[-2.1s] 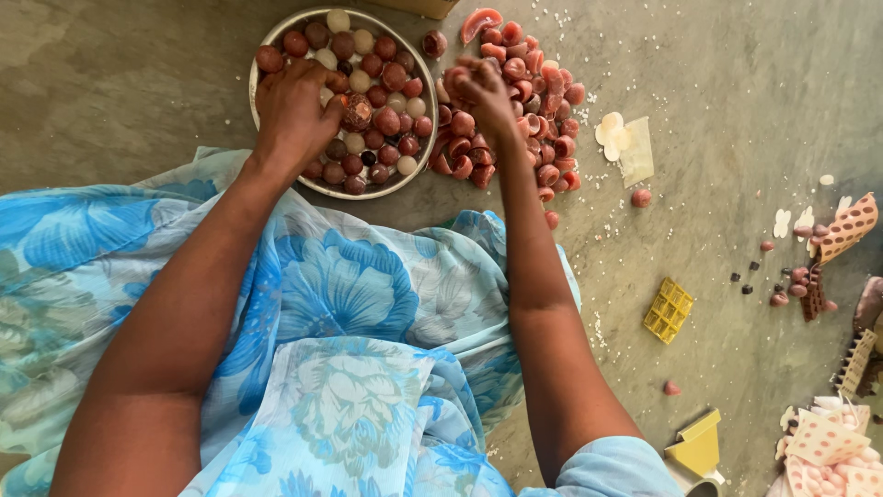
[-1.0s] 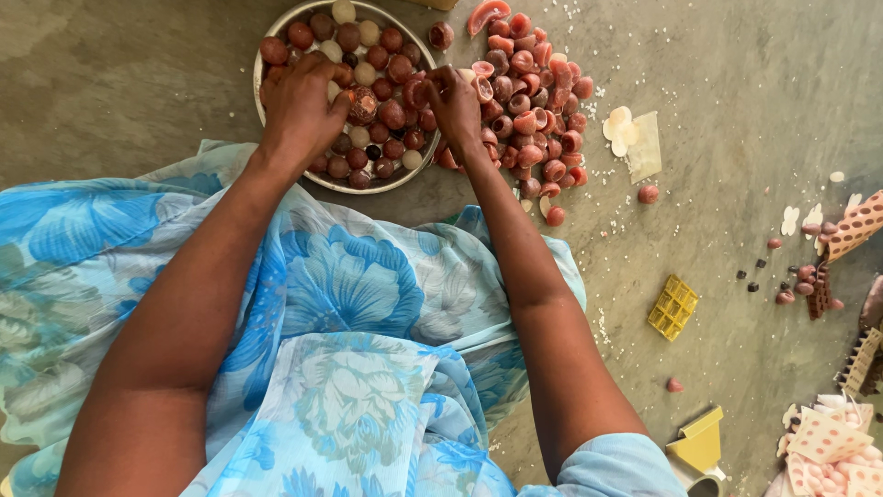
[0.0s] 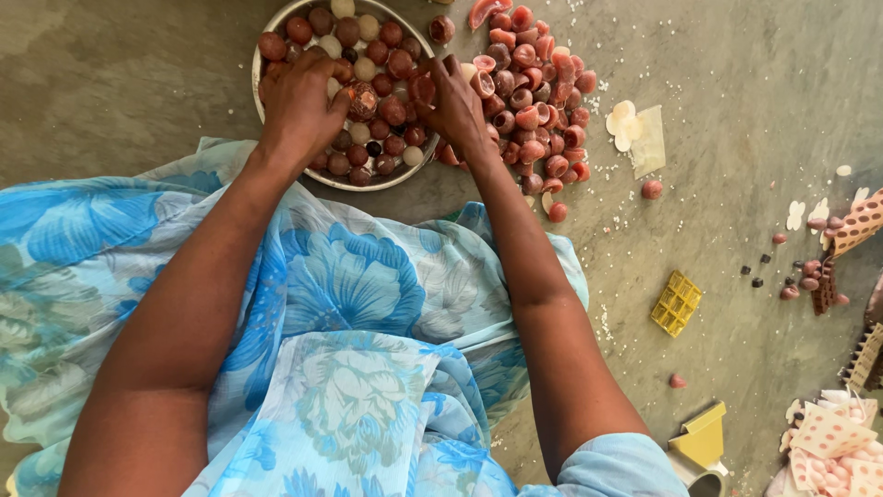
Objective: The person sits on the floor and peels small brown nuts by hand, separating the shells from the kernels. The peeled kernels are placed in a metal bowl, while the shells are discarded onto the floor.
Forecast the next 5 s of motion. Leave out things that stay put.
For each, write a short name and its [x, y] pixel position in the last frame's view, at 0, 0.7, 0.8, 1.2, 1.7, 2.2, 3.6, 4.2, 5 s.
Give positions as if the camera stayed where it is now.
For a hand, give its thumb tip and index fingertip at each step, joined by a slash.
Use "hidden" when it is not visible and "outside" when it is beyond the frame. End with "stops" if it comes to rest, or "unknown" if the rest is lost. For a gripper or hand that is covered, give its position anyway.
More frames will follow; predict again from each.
red dimpled round shell: hidden hidden hidden hidden hidden hidden [368, 57] [361, 57] [391, 62]
left hand: [347, 97]/[338, 75] [349, 102]/[345, 73] [348, 102]/[345, 73] [340, 104]/[334, 75] [340, 107]/[333, 79] [342, 101]/[334, 70] [320, 55]/[311, 35] [330, 60]/[321, 36] [335, 63]/outside
right hand: [416, 103]/[426, 59] [420, 103]/[422, 69] [423, 97]/[426, 65] [544, 49]/[547, 45] [550, 119]/[554, 101] [582, 62]/[576, 60] [360, 73]/[369, 34] [355, 74]/[362, 36] [372, 141]/[362, 114]

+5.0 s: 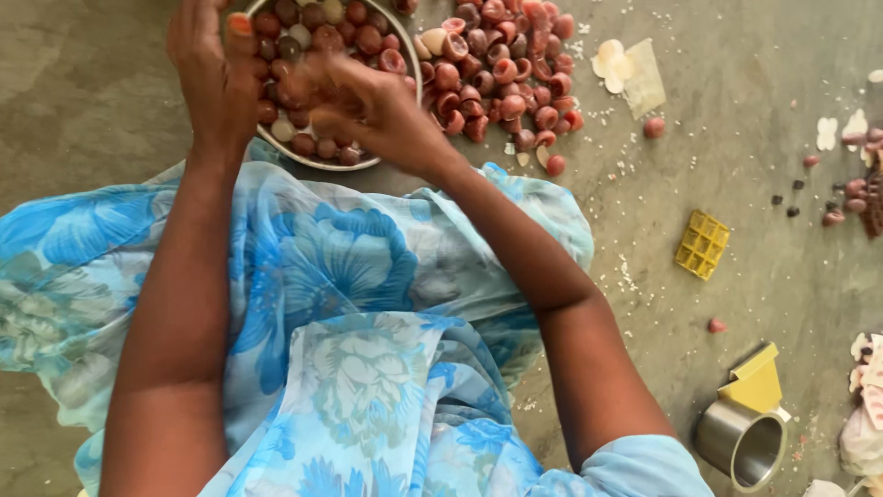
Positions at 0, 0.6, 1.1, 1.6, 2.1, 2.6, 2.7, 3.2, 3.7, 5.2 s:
left hand: [267, 44]/outside [237, 75]/[219, 41] [242, 73]/[230, 53] [246, 72]/[235, 54] [247, 71]/[239, 52] [244, 76]/[241, 57] [245, 77]/[240, 57] [318, 115]/[312, 94] [333, 141]/[323, 106] [372, 138]/[351, 100]
right hand: [318, 117]/[308, 93] [519, 56]/[522, 27] [508, 95]/[519, 59] [516, 65]/[525, 39] [497, 65]/[517, 44] [518, 44]/[530, 31] [514, 47]/[529, 33] [492, 56]/[508, 42] [498, 36]/[500, 43] [369, 151]/[369, 100]

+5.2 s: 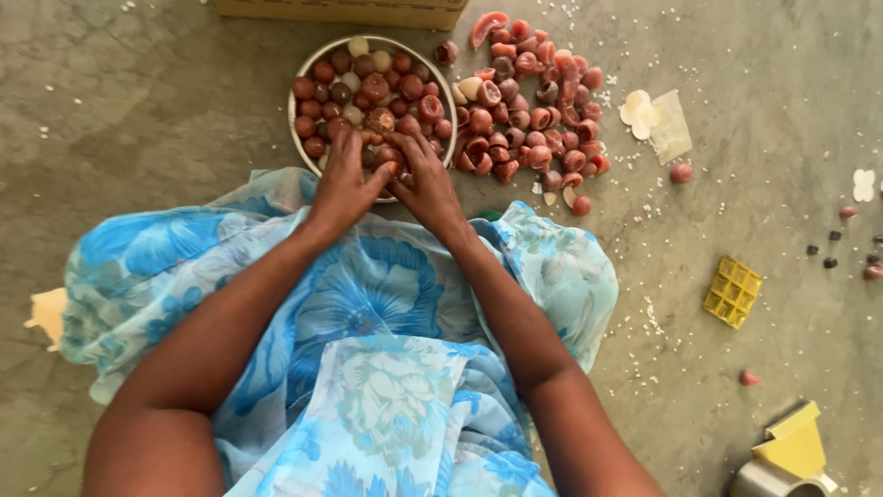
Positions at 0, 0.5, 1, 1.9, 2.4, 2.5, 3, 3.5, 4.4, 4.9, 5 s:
reddish round nut shell: [388, 157] [383, 159] [380, 149] [353, 157] [384, 194] [388, 198] [375, 177] [409, 218] [370, 146] [437, 103] [433, 107]
left hand: [392, 163]/[375, 128] [463, 266]/[483, 218] [375, 146]/[378, 139] [372, 140]/[385, 141] [425, 210]/[424, 176] [424, 213]/[425, 168] [406, 167]/[422, 168] [428, 194]/[450, 188] [359, 127]/[379, 130] [319, 98]/[321, 86] [338, 106]/[339, 95]
right hand: [390, 174]/[391, 128] [374, 178]/[385, 142] [377, 176]/[387, 142] [403, 147]/[404, 132] [410, 166]/[410, 137] [412, 162]/[413, 136] [399, 192]/[388, 167] [387, 193]/[388, 160] [372, 171]/[372, 131] [446, 112]/[446, 97] [444, 117]/[442, 104]

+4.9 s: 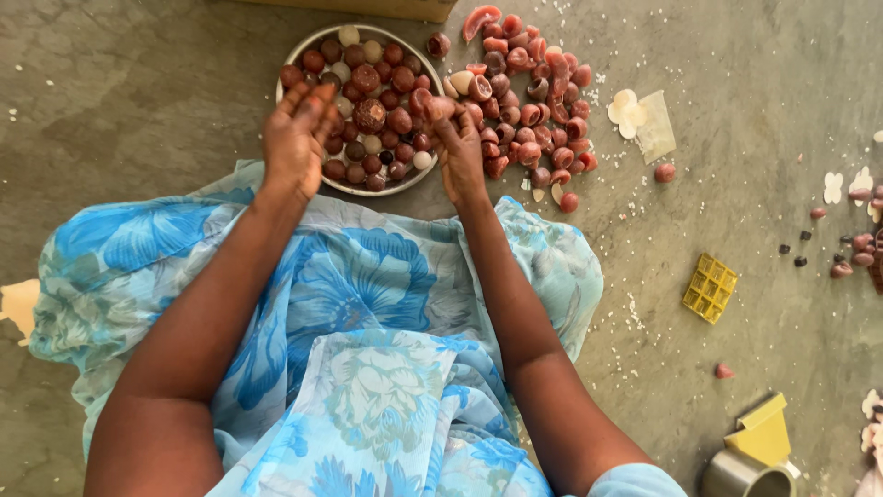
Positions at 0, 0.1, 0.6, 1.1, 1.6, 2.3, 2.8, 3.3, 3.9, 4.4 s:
reddish round nut shell: [439, 109] [434, 113] [391, 120] stops
reddish round nut shell: hidden hidden hidden hidden hidden [469, 118] [479, 93] [411, 110] [352, 168] [350, 169]
left hand: [313, 97]/[314, 85] [332, 106]/[333, 94] [346, 113]/[351, 112] [343, 118]/[353, 114] [342, 120]/[352, 116] [305, 92]/[311, 85] [285, 68]/[290, 61] [293, 56]/[302, 52] [349, 93]/[354, 91] [352, 102]/[356, 98]
right hand: [441, 115]/[441, 100] [439, 120]/[437, 107] [395, 162]/[400, 128] [390, 170]/[380, 137] [387, 163]/[382, 135] [460, 113]/[476, 88] [475, 96]/[487, 79] [413, 123]/[426, 86] [362, 176]/[355, 154] [354, 176]/[347, 156]

